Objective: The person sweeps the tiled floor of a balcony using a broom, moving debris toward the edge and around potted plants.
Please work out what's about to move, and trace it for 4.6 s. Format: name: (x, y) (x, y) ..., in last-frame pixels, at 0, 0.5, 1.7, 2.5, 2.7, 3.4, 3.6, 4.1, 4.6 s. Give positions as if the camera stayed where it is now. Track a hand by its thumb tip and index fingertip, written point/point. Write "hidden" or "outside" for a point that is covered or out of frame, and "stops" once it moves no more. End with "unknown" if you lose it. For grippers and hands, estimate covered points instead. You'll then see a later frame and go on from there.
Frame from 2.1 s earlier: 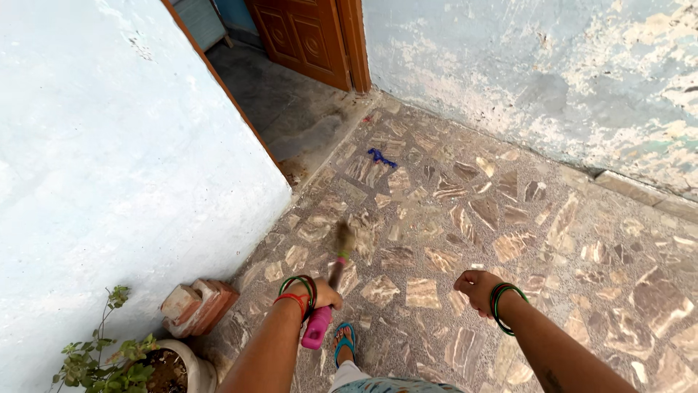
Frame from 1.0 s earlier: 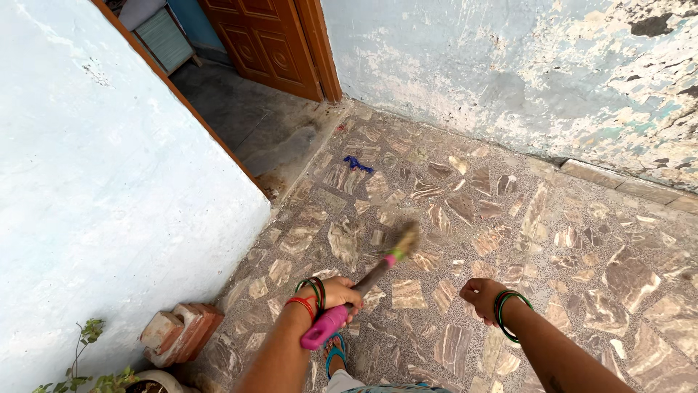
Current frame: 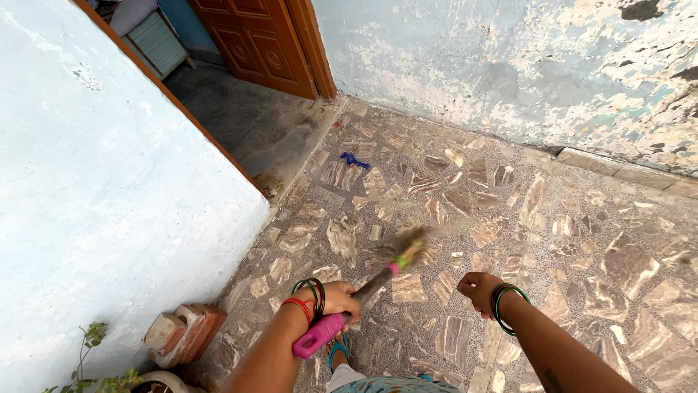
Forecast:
grass broom with pink handle: (371, 287) (363, 280) (354, 259) (322, 194) (326, 203) (321, 191) (337, 222) (340, 214) (372, 242)
left hand: (358, 317)/(358, 306) (358, 317)/(353, 304) (312, 250)/(320, 239) (292, 202)/(290, 197) (297, 206)/(294, 197) (293, 200)/(290, 190) (309, 222)/(309, 214) (312, 216)/(311, 207) (348, 238)/(350, 228)
right hand: (459, 287)/(461, 294) (473, 292)/(474, 300) (466, 260)/(466, 268) (422, 252)/(424, 259) (420, 248)/(422, 256) (419, 253)/(420, 259) (418, 250)/(420, 257) (425, 258)/(426, 264) (421, 247)/(423, 254)

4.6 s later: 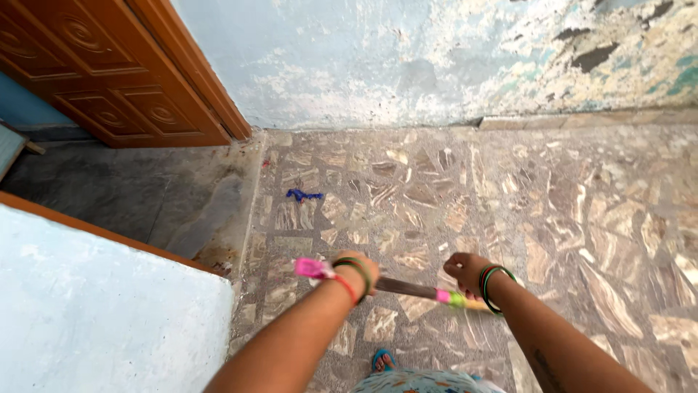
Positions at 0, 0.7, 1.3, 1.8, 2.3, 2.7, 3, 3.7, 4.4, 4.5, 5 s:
grass broom with pink handle: (397, 286) (404, 274) (407, 294) (371, 254) (316, 235) (313, 250) (327, 280) (403, 256) (421, 263) (431, 256) (390, 254)
left hand: (371, 294)/(364, 280) (370, 290)/(367, 278) (379, 302)/(372, 283) (344, 285)/(329, 279) (333, 257)/(334, 259) (340, 252)/(339, 254) (352, 280)/(358, 285) (428, 285)/(408, 279) (450, 294)/(434, 301) (455, 287)/(437, 291) (421, 274)/(403, 282)
right hand: (445, 268)/(447, 272) (469, 287)/(469, 292) (462, 280)/(462, 284) (460, 270)/(459, 273) (410, 257)/(412, 261) (412, 239)/(415, 244) (437, 215)/(440, 220) (464, 203)/(467, 207) (466, 203)/(469, 208) (466, 203)/(468, 207) (477, 193)/(479, 198)

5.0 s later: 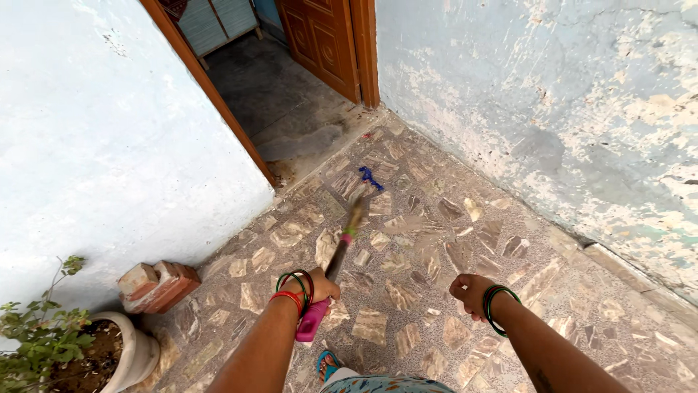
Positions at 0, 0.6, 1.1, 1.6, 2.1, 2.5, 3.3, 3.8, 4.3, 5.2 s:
grass broom with pink handle: (335, 263) (358, 266) (329, 254) (309, 230) (237, 244) (261, 222) (328, 176) (348, 167) (345, 187) (353, 180)
left hand: (337, 297)/(327, 290) (346, 301)/(340, 282) (327, 283)/(319, 280) (308, 252)/(305, 254) (267, 231)/(268, 241) (286, 217)/(288, 228) (350, 179)/(349, 183) (348, 196)/(335, 182) (343, 219)/(336, 213) (353, 202)/(348, 202)
right hand: (453, 290)/(454, 296) (454, 283)/(455, 289) (440, 274)/(441, 281) (398, 247)/(403, 254) (383, 236)/(387, 243) (375, 229)/(379, 237) (418, 202)/(422, 210) (435, 190)/(437, 196) (431, 193)/(434, 200) (430, 188)/(431, 195)

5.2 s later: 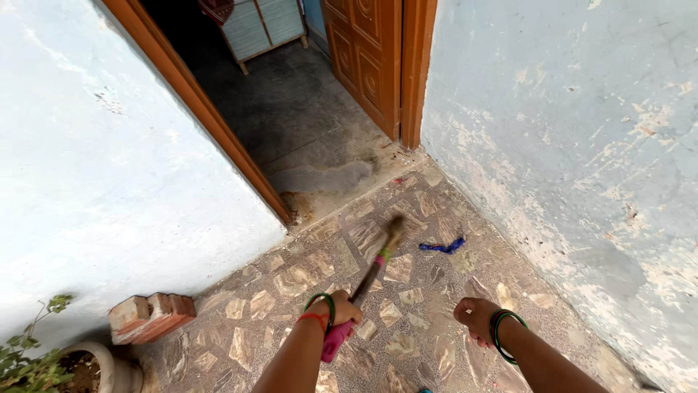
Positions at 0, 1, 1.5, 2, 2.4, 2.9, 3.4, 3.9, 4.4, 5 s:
grass broom with pink handle: (364, 286) (356, 249) (381, 216) (346, 204) (342, 190) (345, 175) (365, 174) (353, 164) (380, 173) (357, 179)
left hand: (359, 321)/(355, 310) (385, 252)/(380, 255) (400, 231)/(398, 231) (318, 229)/(329, 212) (324, 218)/(328, 202) (319, 199)/(327, 189) (341, 194)/(344, 187) (324, 182)/(326, 178) (352, 191)/(356, 187) (331, 198)/(339, 188)
right hand: (456, 314)/(457, 320) (476, 302)/(476, 309) (468, 280)/(467, 289) (434, 254)/(433, 261) (429, 252)/(430, 260) (427, 243)/(427, 251) (436, 239)/(437, 249) (435, 236)/(436, 246) (438, 240)/(438, 249) (439, 248)/(438, 257)

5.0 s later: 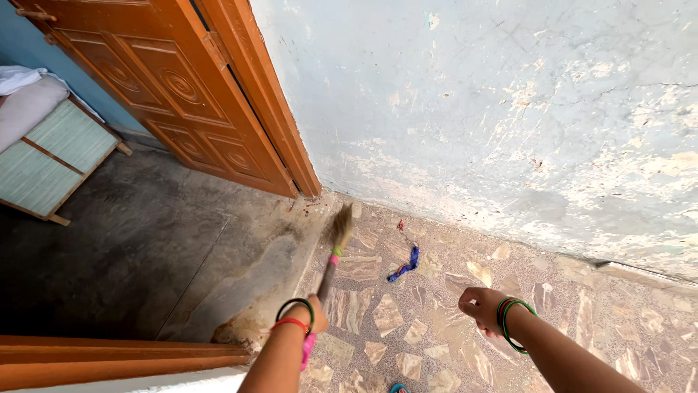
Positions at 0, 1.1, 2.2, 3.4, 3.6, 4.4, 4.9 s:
grass broom with pink handle: (326, 283) (326, 341) (326, 290) (384, 298) (411, 322) (389, 355) (369, 374)
left hand: (318, 327)/(312, 305) outside/(305, 378) (318, 332)/(313, 321) (386, 344)/(371, 323) (395, 371)/(388, 346) outside/(372, 384) outside
right hand: (462, 305)/(462, 310) (439, 300)/(441, 304) (456, 303)/(458, 308) (520, 343)/(517, 345) (526, 356)/(522, 357) outside outside

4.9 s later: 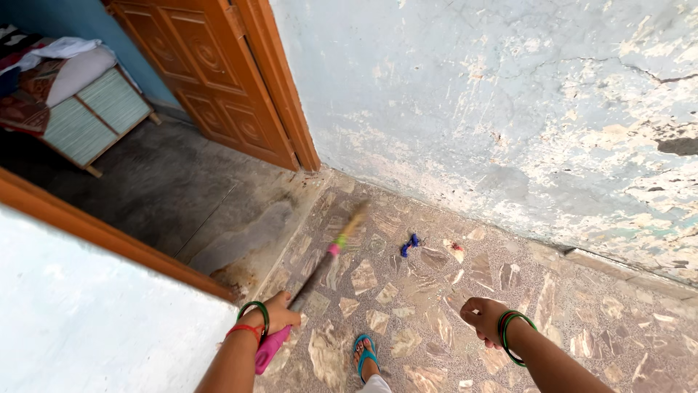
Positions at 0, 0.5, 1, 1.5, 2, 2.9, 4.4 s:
grass broom with pink handle: (312, 282) (306, 332) (304, 304) (318, 308) (267, 296) (270, 344) (286, 321)
left hand: (298, 325)/(290, 298) (303, 379)/(295, 359) (296, 349)/(292, 331) (301, 346)/(303, 318) (265, 356)/(263, 349) outside/(240, 369) (276, 365)/(281, 339)
right hand: (462, 314)/(463, 319) (460, 322)/(461, 326) (451, 324)/(453, 327) (416, 342)/(418, 345) (382, 347)/(386, 353) (379, 344)/(384, 347) outside

